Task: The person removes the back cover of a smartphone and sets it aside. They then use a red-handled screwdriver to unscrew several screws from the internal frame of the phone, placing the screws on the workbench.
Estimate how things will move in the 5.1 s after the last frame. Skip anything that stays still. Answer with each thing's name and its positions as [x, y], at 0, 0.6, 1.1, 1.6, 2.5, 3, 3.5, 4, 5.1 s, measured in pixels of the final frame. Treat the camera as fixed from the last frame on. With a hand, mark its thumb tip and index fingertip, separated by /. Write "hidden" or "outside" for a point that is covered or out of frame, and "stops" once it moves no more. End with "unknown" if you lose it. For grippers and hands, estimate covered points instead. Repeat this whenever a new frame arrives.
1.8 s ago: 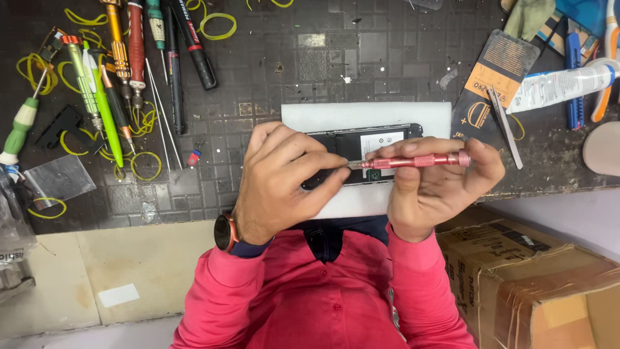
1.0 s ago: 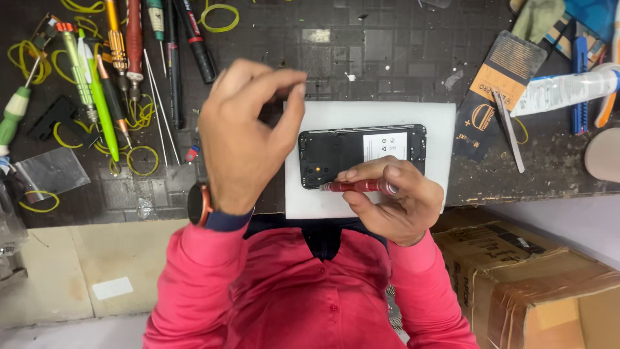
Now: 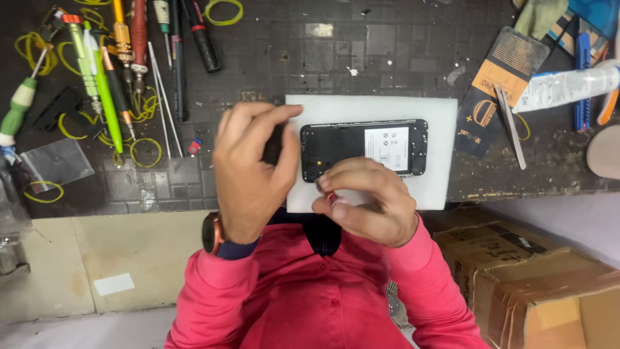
red precision screwdriver with silver cap: [332, 199] [335, 200] [343, 206] [339, 202] [343, 203] [340, 199] [342, 196] [367, 179] [345, 159]
left hand: [291, 128]/[295, 112] [292, 145]/[298, 124] [291, 146]/[298, 125] [291, 145]/[298, 125] [291, 144]/[298, 124] [292, 145]/[298, 124] [291, 144]/[298, 124] [293, 146]/[300, 127] [309, 101]/[301, 94]
right hand: [318, 200]/[333, 206] [318, 198]/[346, 207] [326, 201]/[351, 214] [325, 203]/[355, 208] [326, 202]/[359, 213] [331, 201]/[361, 208] [337, 203]/[361, 208] [368, 174]/[419, 174] [340, 162]/[389, 148]

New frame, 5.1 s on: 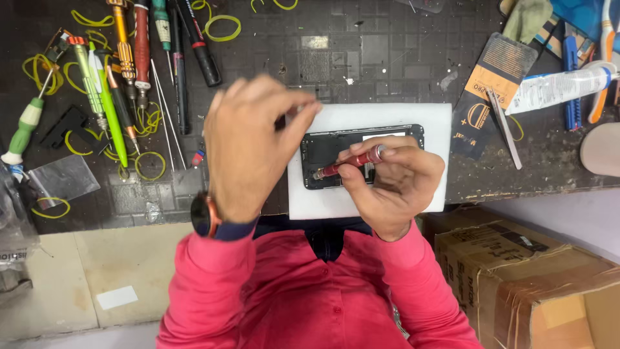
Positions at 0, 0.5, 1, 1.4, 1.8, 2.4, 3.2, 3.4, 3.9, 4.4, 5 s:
red precision screwdriver with silver cap: [351, 163] [343, 177] [336, 184] [342, 181] [349, 182] [338, 185] [318, 186] [323, 182] [324, 177] [326, 178] [392, 153]
left hand: [315, 108]/[308, 101] [323, 74]/[311, 64] [310, 123]/[300, 122] [309, 123]/[298, 128] [310, 123]/[300, 130] [310, 124]/[299, 131] [306, 126]/[295, 130] [306, 126]/[295, 130] [305, 127]/[296, 131] [307, 126]/[296, 132] [322, 166]/[318, 149]
right hand: [345, 166]/[394, 152] [335, 180]/[367, 175] [319, 186]/[352, 184] [327, 185]/[361, 179] [332, 183]/[380, 182] [334, 187]/[366, 182] [302, 193]/[321, 192] [322, 186]/[331, 182] [313, 186]/[336, 176] [323, 182]/[340, 173] [375, 150]/[443, 140]

